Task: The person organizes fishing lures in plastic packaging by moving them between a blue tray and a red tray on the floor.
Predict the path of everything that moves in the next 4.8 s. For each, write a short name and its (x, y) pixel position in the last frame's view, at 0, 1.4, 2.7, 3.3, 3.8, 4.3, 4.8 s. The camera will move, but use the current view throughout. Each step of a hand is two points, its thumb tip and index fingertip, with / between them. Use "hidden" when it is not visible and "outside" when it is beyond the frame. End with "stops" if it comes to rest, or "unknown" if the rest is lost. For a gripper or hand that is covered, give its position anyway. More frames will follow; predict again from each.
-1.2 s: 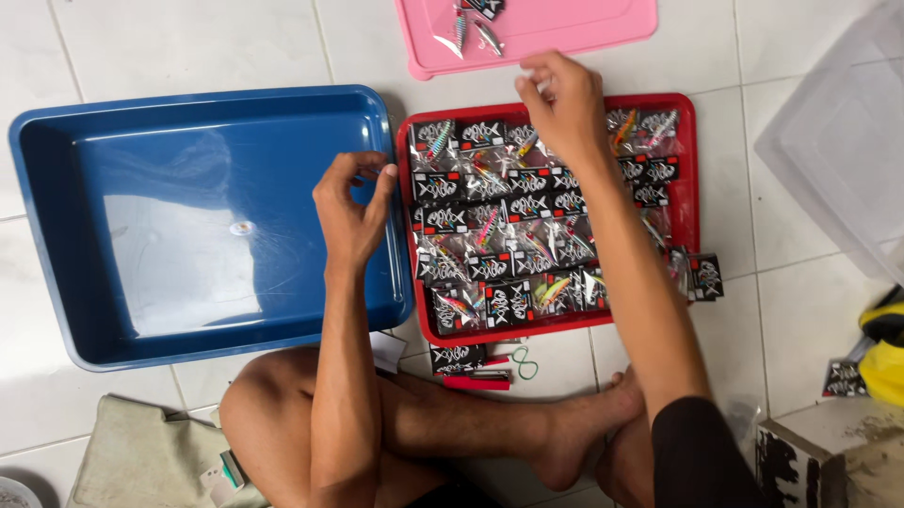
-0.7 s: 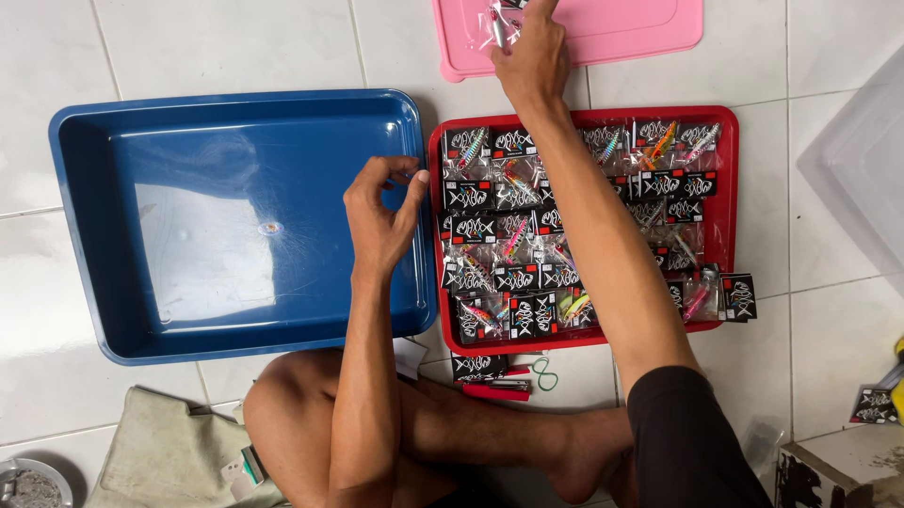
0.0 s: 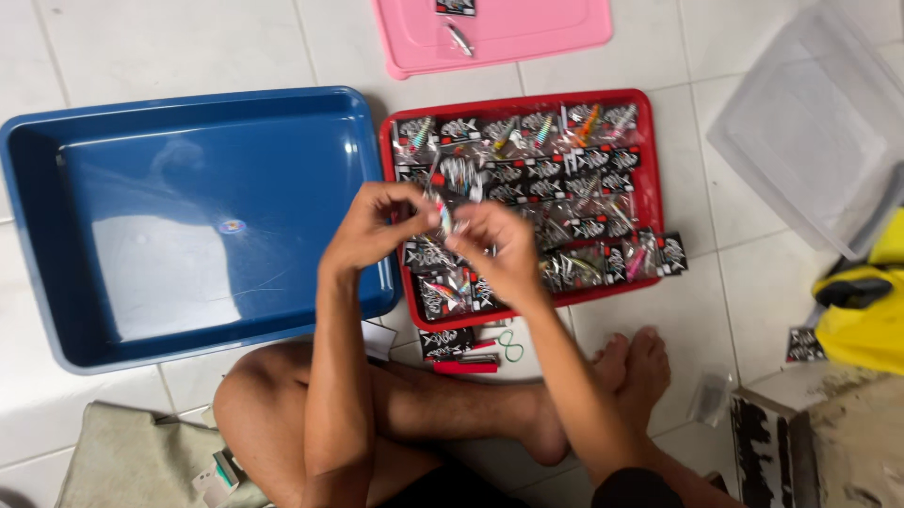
packaged striped fishing lure: (449, 200) (583, 230) (554, 206) stops
packaged silver fishing lure: (458, 30) (458, 30) (458, 30) (458, 24) (452, 34) (486, 253) (471, 269)
left hand: (445, 225)/(440, 214) (484, 232)/(486, 192) (397, 156)/(381, 145) (383, 147)/(367, 134) (384, 148)/(372, 138) (476, 246)/(476, 234) (468, 271)/(473, 238)
right hand: (445, 239)/(457, 214) (598, 225)/(591, 202) (577, 199)/(587, 184) (459, 41)/(476, 25) (438, 55)/(457, 31) (473, 271)/(484, 247) (470, 282)/(461, 273)

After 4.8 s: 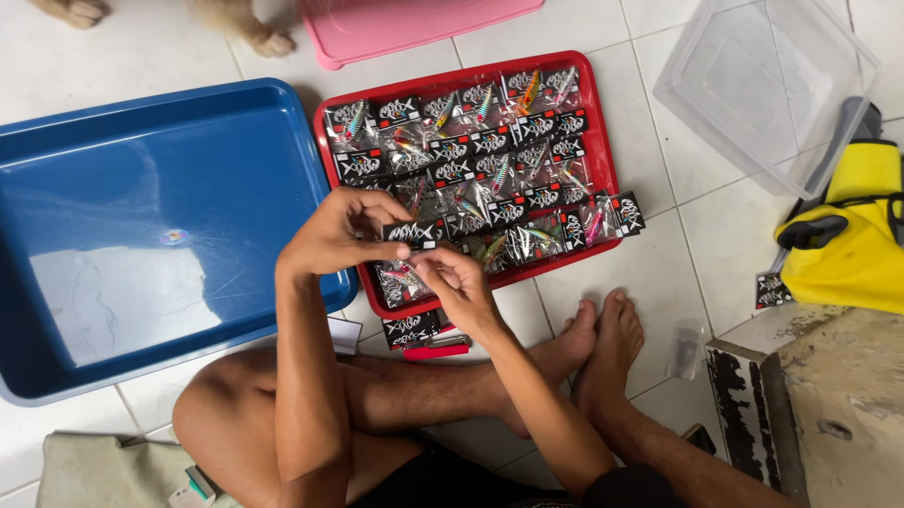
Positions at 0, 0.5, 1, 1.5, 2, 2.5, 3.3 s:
packaged silver fishing lure: (414, 253) (499, 202) (626, 191) (573, 155) (568, 163) (568, 163) hidden
left hand: (409, 255)/(411, 221) (330, 151)/(311, 135) (317, 145)/(304, 138) (305, 140)/(295, 138) (302, 138)/(292, 138) (267, 170)/(261, 173) (189, 286)/(238, 253)
right hand: (420, 266)/(412, 259) (514, 217)/(505, 207) (649, 204)/(644, 184) (581, 161)/(585, 144) (596, 160)/(601, 144) (637, 206)/(633, 193) outside/(532, 492)

